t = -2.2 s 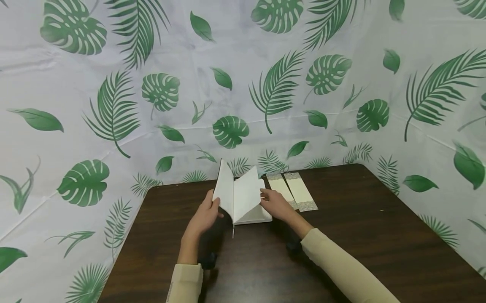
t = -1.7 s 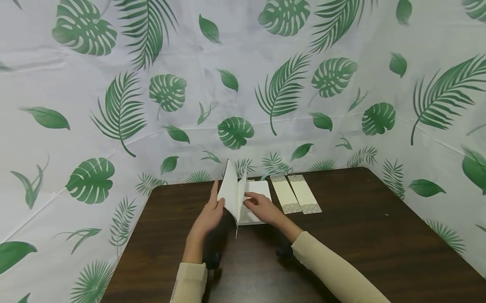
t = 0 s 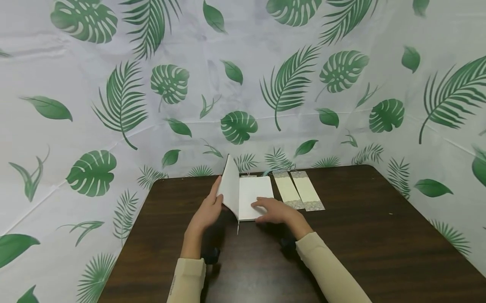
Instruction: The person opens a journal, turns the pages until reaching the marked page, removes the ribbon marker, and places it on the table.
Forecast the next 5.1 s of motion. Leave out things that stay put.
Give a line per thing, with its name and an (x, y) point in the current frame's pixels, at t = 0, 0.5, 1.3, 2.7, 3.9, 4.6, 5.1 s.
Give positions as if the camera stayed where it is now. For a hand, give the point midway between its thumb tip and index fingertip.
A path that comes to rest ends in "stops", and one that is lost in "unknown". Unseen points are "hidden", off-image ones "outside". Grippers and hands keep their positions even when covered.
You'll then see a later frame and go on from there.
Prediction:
right hand: (256, 213) (258, 209) (264, 188) (240, 206) (256, 212) (259, 213) (259, 203)

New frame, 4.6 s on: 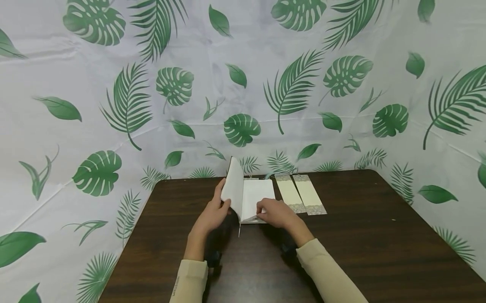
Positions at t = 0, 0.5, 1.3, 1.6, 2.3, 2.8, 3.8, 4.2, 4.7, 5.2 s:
right hand: (261, 216) (261, 206) (258, 188) (241, 199) (244, 205) (256, 213) (266, 196) (254, 197) (241, 203) (240, 203)

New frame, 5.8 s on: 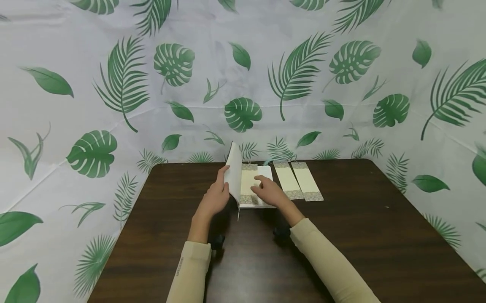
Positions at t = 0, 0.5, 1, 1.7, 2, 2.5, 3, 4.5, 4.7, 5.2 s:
cream bookmark with patterned ends: (249, 183) (237, 187) (242, 185) (293, 168) (312, 168) (325, 174) (323, 178) stops
right hand: (255, 181) (256, 186) (257, 174) (304, 164) (323, 165) (337, 169) (331, 169) (255, 204) (256, 202) (267, 184)

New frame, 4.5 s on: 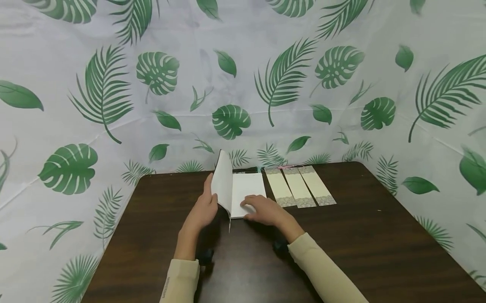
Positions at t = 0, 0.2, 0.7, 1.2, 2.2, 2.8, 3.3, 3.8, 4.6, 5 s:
right hand: (246, 212) (247, 210) (258, 191) (242, 199) (240, 205) (252, 208) (258, 204) (255, 195) (235, 207) (236, 206)

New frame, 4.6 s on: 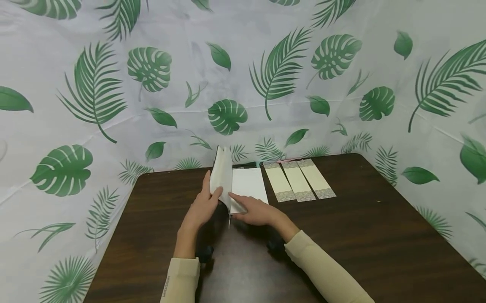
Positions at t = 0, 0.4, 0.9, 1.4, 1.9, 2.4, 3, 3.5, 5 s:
right hand: (232, 204) (234, 203) (248, 205) (251, 206) (259, 189) (240, 201) (234, 204) (244, 207) (256, 203)

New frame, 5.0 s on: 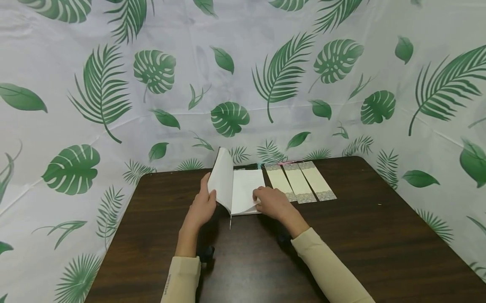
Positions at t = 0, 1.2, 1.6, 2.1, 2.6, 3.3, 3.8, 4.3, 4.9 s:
right hand: (258, 204) (234, 203) (233, 205) (245, 208) (251, 206) (257, 207) (258, 206) (256, 190) (240, 191)

